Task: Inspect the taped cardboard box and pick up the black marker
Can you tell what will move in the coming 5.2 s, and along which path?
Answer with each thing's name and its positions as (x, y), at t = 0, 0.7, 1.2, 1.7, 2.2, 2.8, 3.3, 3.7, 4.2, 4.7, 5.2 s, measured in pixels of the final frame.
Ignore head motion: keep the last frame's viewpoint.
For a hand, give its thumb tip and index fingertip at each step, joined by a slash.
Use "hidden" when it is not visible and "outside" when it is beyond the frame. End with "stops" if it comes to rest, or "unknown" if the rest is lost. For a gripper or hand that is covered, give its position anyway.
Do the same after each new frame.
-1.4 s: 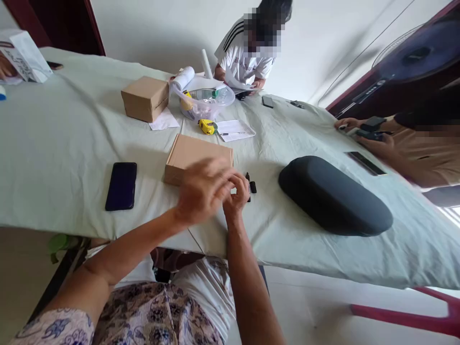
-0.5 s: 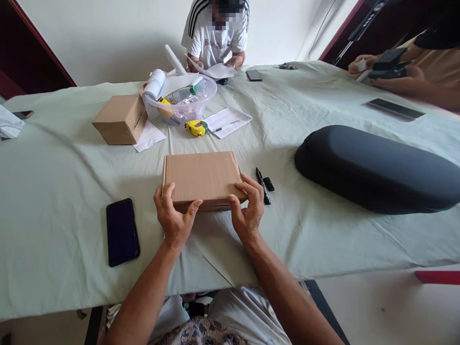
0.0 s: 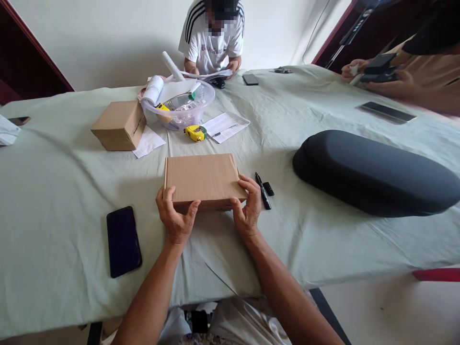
taped cardboard box with scribbles: (203, 181) (199, 178) (215, 175) (211, 178) (204, 185) (209, 188) (209, 194) (203, 180) (201, 176) (201, 178) (195, 178)
left hand: (197, 199)/(174, 186) (187, 195)/(169, 185) (185, 200)/(172, 190) (169, 201)/(158, 190) (177, 201)/(157, 184) (205, 209)/(165, 187) (175, 205)/(160, 190) (189, 199)/(163, 185) (183, 201)/(167, 189) (195, 201)/(159, 186) (183, 197)/(152, 186)
right hand: (233, 195)/(238, 182) (233, 190)/(231, 177) (251, 188)/(246, 176) (251, 190)/(242, 180) (240, 191)/(241, 193) (212, 203)/(247, 179) (246, 194)/(247, 187) (230, 194)/(233, 184) (225, 199)/(228, 190) (213, 199)/(236, 181) (221, 196)/(228, 186)

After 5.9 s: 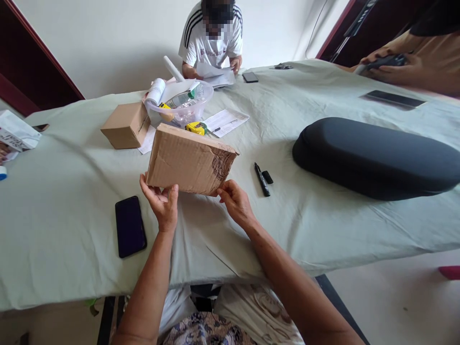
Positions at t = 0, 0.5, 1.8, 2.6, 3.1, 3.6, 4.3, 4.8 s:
taped cardboard box with scribbles: (190, 161) (188, 157) (196, 161) (200, 162) (205, 167) (216, 178) (207, 173) (214, 177)
left hand: (175, 185)/(141, 173) (189, 188)/(156, 171) (179, 185)/(170, 177) (187, 189)/(169, 179) (186, 192)/(170, 177) (187, 192)/(172, 172) (186, 192)/(164, 166) (189, 202)/(171, 170)
right hand: (218, 189)/(223, 194) (214, 189)/(217, 194) (214, 191)/(216, 183) (213, 193)/(219, 194) (225, 184)/(227, 178) (256, 171)/(251, 167) (249, 171)/(246, 180) (263, 172)/(246, 176)

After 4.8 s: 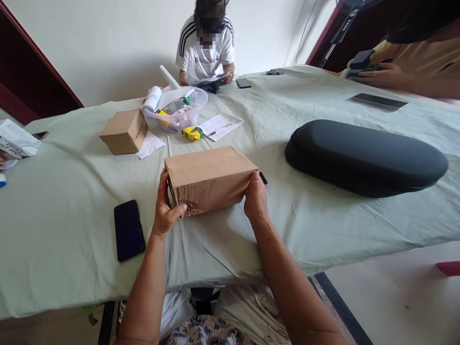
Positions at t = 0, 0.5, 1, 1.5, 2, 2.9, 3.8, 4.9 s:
taped cardboard box with scribbles: (209, 179) (207, 177) (204, 178) (203, 177) (203, 176) (195, 170) (181, 167) (199, 180)
left hand: (186, 204)/(168, 173) (188, 198)/(167, 177) (188, 197)/(162, 190) (190, 197)/(166, 182) (197, 199)/(169, 184) (178, 192)/(163, 179) (167, 199)/(153, 189) (179, 210)/(163, 190)
right hand: (255, 173)/(241, 177) (250, 174)/(241, 181) (218, 189)/(236, 180) (212, 193)/(244, 168) (215, 191)/(240, 170) (228, 182)/(227, 182) (212, 200)/(210, 187) (233, 199)/(227, 178)

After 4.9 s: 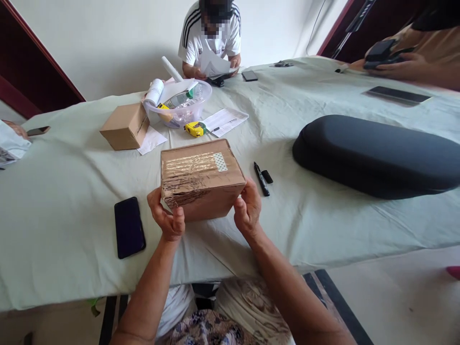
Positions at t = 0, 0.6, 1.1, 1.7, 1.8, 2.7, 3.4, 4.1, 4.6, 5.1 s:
black marker: (261, 179) (261, 179) (261, 179) (261, 179) (261, 179) hidden (242, 185) (254, 212) (239, 226) (225, 208)
left hand: (180, 209)/(164, 189) (189, 203)/(167, 178) (184, 187)/(175, 176) (186, 185)/(171, 168) (186, 184)/(172, 168) (197, 193)/(169, 170) stops
right hand: (238, 199)/(231, 176) (211, 200)/(235, 157) (222, 175)/(224, 163) (244, 174)/(231, 156) (245, 175)/(230, 155) (256, 169)/(242, 153) (242, 188)/(236, 182) (243, 209)/(249, 200) (213, 207)/(213, 204) (210, 197)/(209, 191)

